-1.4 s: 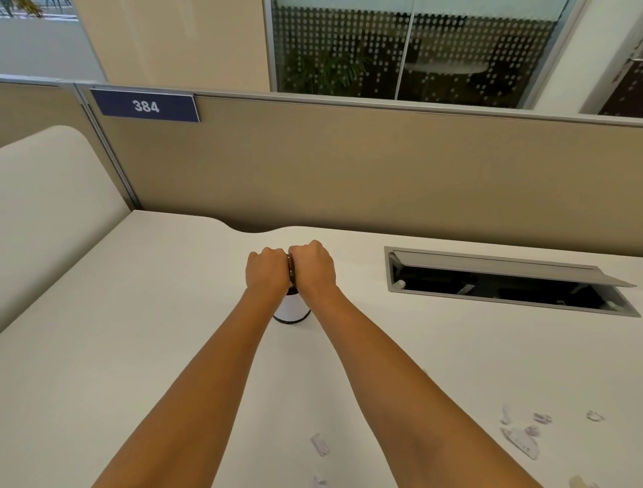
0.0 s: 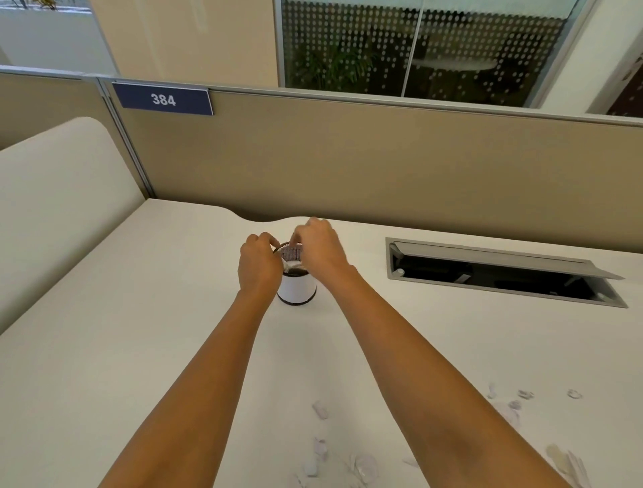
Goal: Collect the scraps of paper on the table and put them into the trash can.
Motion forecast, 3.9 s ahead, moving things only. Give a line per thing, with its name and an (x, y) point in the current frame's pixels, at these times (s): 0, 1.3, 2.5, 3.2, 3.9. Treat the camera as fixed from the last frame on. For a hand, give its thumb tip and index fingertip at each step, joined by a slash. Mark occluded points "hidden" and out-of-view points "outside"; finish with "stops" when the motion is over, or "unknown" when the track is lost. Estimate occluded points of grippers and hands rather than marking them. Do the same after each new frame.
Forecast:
yellowish paper scrap: hidden hidden (364, 483) (324, 352) (305, 262)
bunch of white and tan paper scraps: hidden (471, 448) (454, 448) (420, 382) (339, 251)
left hand: (273, 250)/(273, 242) (316, 455)/(325, 450) outside (308, 351)/(312, 340) (289, 258)/(300, 255)
right hand: (302, 243)/(296, 236) (406, 428)/(392, 415) (483, 474)/(455, 427) (411, 377)/(412, 375) (341, 246)/(344, 243)

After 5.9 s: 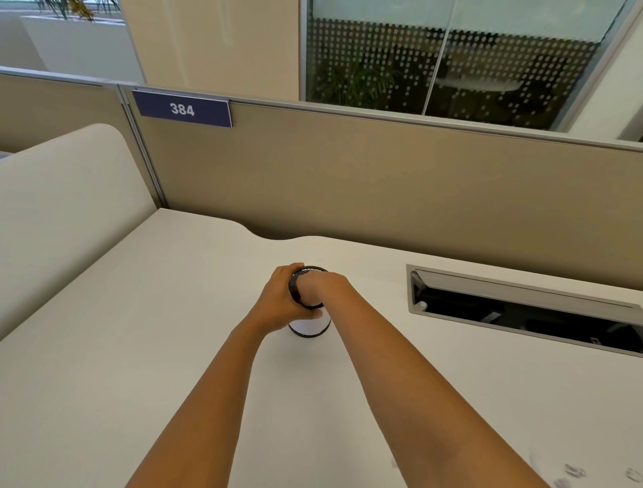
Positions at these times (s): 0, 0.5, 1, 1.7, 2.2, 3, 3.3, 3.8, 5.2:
crumpled white paper scrap: outside outside outside outside outside outside outside (430, 455) hidden
bunch of printed and yellow paper scraps: outside outside outside outside hidden hidden outside (527, 476) (364, 288)
left hand: (321, 313)/(308, 266) (322, 313)/(308, 266) (321, 315)/(312, 277) (342, 367)/(331, 322) outside/(428, 452) outside outside (442, 481)/(446, 470) (315, 291)/(308, 286)

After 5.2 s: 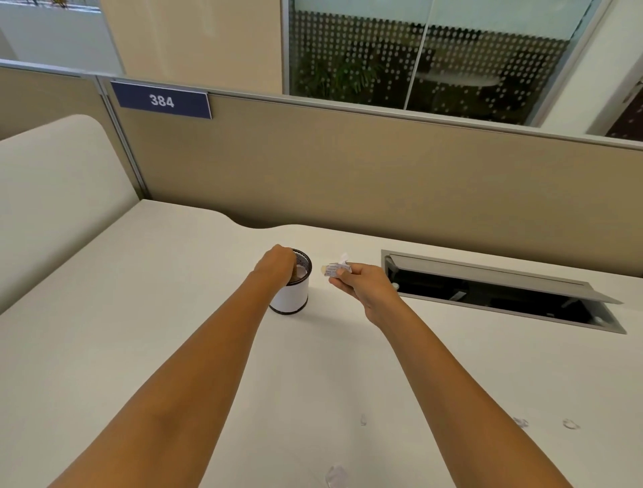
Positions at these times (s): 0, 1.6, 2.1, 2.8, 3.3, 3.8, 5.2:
small white paper scrap: (337, 475) (337, 475) (337, 475) (337, 475) (337, 475) hidden outside
bunch of printed and yellow paper scraps: (337, 268) (276, 262) hidden hidden hidden hidden hidden
left hand: (292, 273)/(286, 269) (283, 279)/(272, 242) (294, 291)/(283, 255) (291, 307)/(258, 256) (299, 409)/(295, 376) outside outside
right hand: (337, 274)/(333, 270) (285, 275)/(285, 271) (282, 276)/(281, 272) (334, 263)/(326, 258) (355, 409)/(353, 384) outside outside

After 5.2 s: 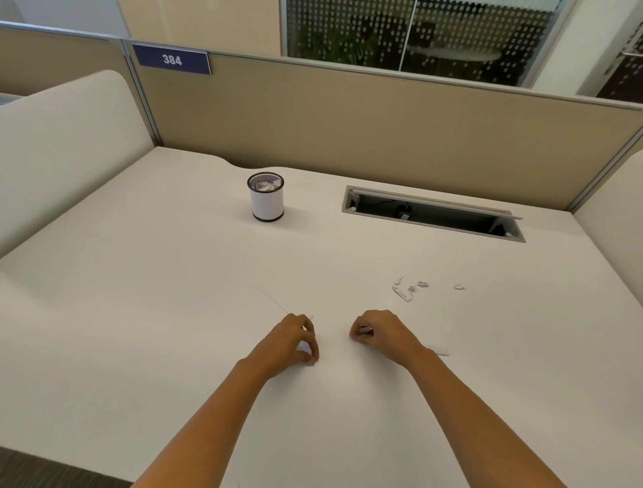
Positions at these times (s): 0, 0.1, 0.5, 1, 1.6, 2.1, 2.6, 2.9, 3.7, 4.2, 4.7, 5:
printed paper scrap: (303, 347) (299, 343) (295, 343) (298, 341) (274, 299) (268, 240) (262, 180) (266, 183) hidden hidden hidden hidden
small white paper scrap: (365, 330) (354, 326) (339, 325) (321, 323) (300, 322) (305, 283) (309, 248) (277, 179) hidden hidden hidden hidden
left hand: (316, 359)/(319, 357) (313, 353)/(315, 350) (303, 364)/(307, 340) (296, 340)/(301, 339) (276, 294)/(277, 291) (267, 235)/(267, 233) (258, 173)/(262, 173) (258, 176)/(263, 177) (253, 174)/(256, 177) (255, 183)/(257, 186) (272, 170)/(274, 171) (320, 204)/(323, 204)
right hand: (359, 335)/(353, 336) (352, 328)/(343, 328) (316, 311)/(307, 309) (314, 313)/(307, 315) (302, 318)/(291, 310) (302, 322)/(293, 322) (291, 243)/(288, 242) (281, 174)/(279, 173) (273, 182)/(272, 184) (265, 183)/(267, 186) (311, 179)/(302, 175) (367, 219)/(367, 213)

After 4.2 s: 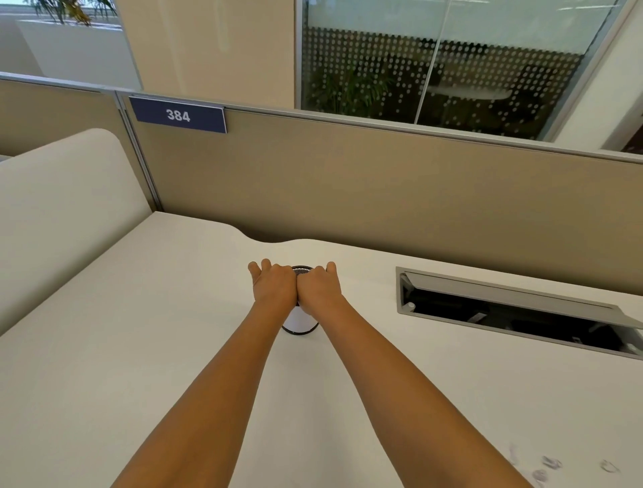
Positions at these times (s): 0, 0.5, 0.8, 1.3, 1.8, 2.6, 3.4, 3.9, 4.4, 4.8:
printed paper strip: outside outside outside outside outside hidden outside outside (400, 378) (307, 284)
oblong white paper scrap: outside outside outside outside outside outside outside outside (472, 425) (357, 310)
tiny crumpled printed scrap: (551, 462) (551, 462) (551, 462) hidden hidden hidden hidden (479, 481) (387, 379) (308, 293)
tiny curled white scrap: (609, 467) (609, 467) (609, 467) (609, 467) (605, 471) (598, 477) hidden hidden hidden hidden
left hand: (285, 284)/(285, 286) (314, 277)/(315, 274) (392, 338)/(392, 333) (514, 481)/(505, 433) (535, 485)/(545, 473) outside (501, 487)/(512, 483) (489, 479)/(499, 474) (389, 375)/(396, 365) (302, 281)/(306, 278)
right hand: (300, 287)/(300, 288) (370, 289)/(355, 280) (461, 358)/(456, 343) (534, 470)/(528, 437) (585, 478)/(564, 463) outside/(602, 475) outside outside (473, 420)/(466, 409) (357, 308)/(354, 303)

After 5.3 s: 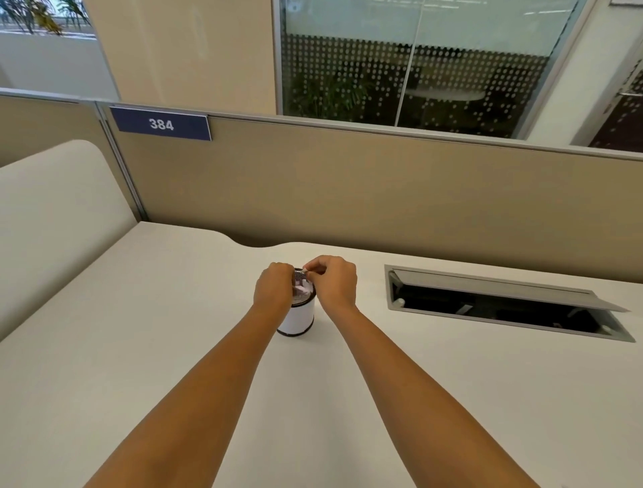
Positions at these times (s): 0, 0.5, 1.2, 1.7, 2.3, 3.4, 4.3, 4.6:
left hand: (290, 281)/(289, 283) (275, 276)/(281, 281) (272, 293)/(268, 275) (268, 286)/(265, 277) (345, 351)/(346, 338) outside (350, 369)/(350, 361) (311, 340)/(276, 319)
right hand: (314, 273)/(306, 268) (295, 284)/(294, 285) (283, 292)/(294, 291) (287, 286)/(290, 287) (433, 365)/(426, 354) outside/(520, 480) (371, 369)/(356, 364) (325, 301)/(317, 296)

